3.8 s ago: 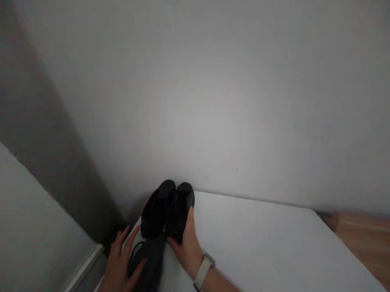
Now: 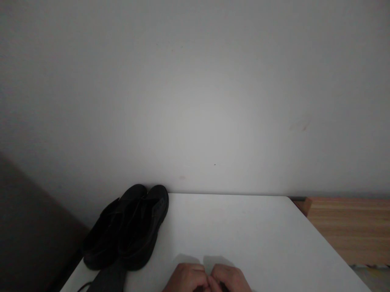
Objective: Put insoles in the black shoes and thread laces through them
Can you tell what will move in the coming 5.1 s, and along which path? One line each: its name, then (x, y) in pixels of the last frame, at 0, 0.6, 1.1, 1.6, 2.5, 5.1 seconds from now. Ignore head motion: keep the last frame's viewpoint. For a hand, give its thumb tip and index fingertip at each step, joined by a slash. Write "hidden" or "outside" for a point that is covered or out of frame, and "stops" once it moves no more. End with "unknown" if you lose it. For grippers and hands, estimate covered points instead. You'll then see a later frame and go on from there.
black shoe: (144, 228) (144, 228) (144, 228) (148, 222) (211, 269) outside
gray insole: (110, 281) (110, 281) (110, 281) (110, 281) (110, 281) outside
left hand: (215, 291)/outside (211, 290)/outside (210, 289)/outside (149, 248)/(151, 225) outside outside/(195, 264)

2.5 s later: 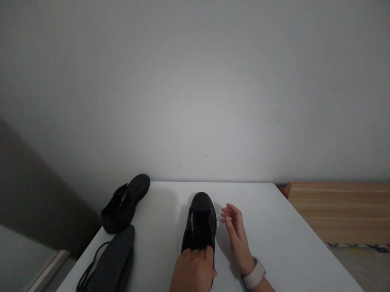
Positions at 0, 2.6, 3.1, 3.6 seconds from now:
black shoe: (200, 231) (202, 226) (202, 226) (206, 243)
gray insole: (114, 261) (183, 258) (179, 255) (232, 235)
left hand: (207, 273)/(209, 261) (166, 227)/(183, 215) (158, 215)/(169, 209) (202, 235)/(209, 210)

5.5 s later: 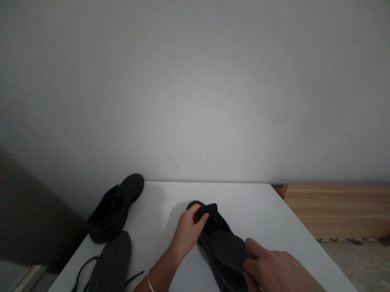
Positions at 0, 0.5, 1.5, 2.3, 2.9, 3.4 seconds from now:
black shoe: (217, 247) (212, 239) (210, 239) (209, 241) (209, 239) (209, 237)
left hand: (209, 214)/(207, 218) (208, 216)/(210, 217) (207, 215)/(205, 224) stops

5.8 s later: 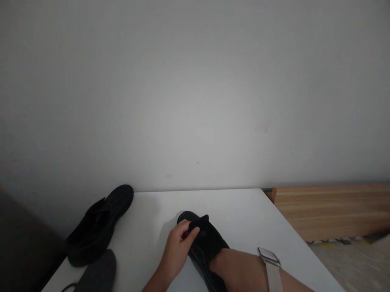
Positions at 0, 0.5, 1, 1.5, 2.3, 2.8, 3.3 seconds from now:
black shoe: (205, 248) (210, 255) (207, 249) (198, 257) stops
gray insole: (99, 275) (99, 275) (99, 275) (99, 275) (99, 275) outside outside
left hand: (200, 226)/(198, 237) (199, 226)/(197, 238) (198, 221)/(197, 233) (193, 262)/(196, 229) (111, 290)/(121, 273) unknown
right hand: (230, 286)/(219, 281) (243, 274)/(220, 273) (212, 286)/(201, 280) (212, 241)/(206, 219) (216, 256)/(209, 238) outside outside

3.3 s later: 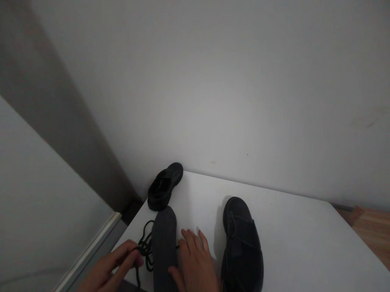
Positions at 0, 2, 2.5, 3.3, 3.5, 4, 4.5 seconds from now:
black shoe: (242, 247) (242, 247) (242, 247) (242, 247) (242, 247) (242, 247) (239, 236)
gray insole: (165, 250) (173, 222) stops
black shoelace: (140, 251) (248, 204) (235, 203) (281, 218) (278, 221) (273, 228) (296, 231)
left hand: (142, 246)/(143, 260) (164, 184)/(162, 185) (171, 166)/(171, 168) (247, 193)/(261, 186) (233, 194)/(234, 193) (236, 213)/(231, 213) (230, 211)/(233, 216)
right hand: (167, 271)/(174, 241) (356, 230)/(343, 233) (297, 221)/(294, 229) (266, 190)/(252, 184) unknown

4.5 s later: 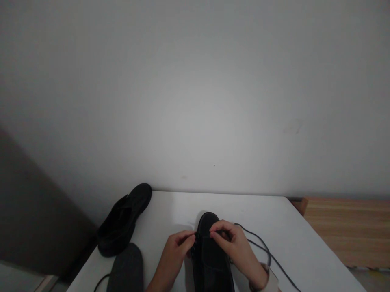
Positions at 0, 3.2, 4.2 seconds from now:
black shoe: (213, 260) (214, 268) (213, 266)
black shoelace: (259, 242) (202, 240) (181, 240)
left hand: (198, 235)/(203, 239) (129, 249)/(128, 246) (163, 212)/(168, 210)
right hand: (211, 232)/(209, 233) (285, 230)/(284, 230) (222, 260)/(223, 243)

